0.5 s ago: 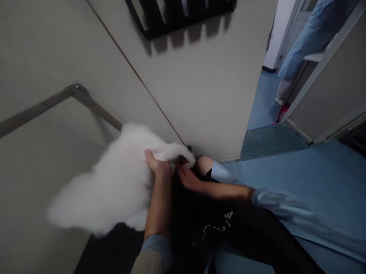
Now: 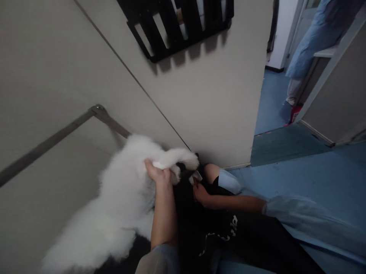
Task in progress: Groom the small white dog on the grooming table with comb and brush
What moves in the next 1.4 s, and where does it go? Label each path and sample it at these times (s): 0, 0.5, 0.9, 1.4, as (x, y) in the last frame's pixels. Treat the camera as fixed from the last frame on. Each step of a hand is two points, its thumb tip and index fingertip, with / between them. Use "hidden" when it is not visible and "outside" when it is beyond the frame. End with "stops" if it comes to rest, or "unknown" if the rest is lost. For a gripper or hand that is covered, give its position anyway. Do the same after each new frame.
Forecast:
slicker brush with wooden handle: (196, 178) (174, 176) (190, 161) (165, 182)
small fluffy white dog: (120, 199) (114, 205) (118, 209) hidden
left hand: (145, 159)/(151, 152) (144, 164)/(150, 156) (151, 168)/(153, 164) unknown
right hand: (186, 180)/(181, 182) (185, 185)/(184, 188) (189, 168)/(191, 173) (183, 172)/(190, 176)

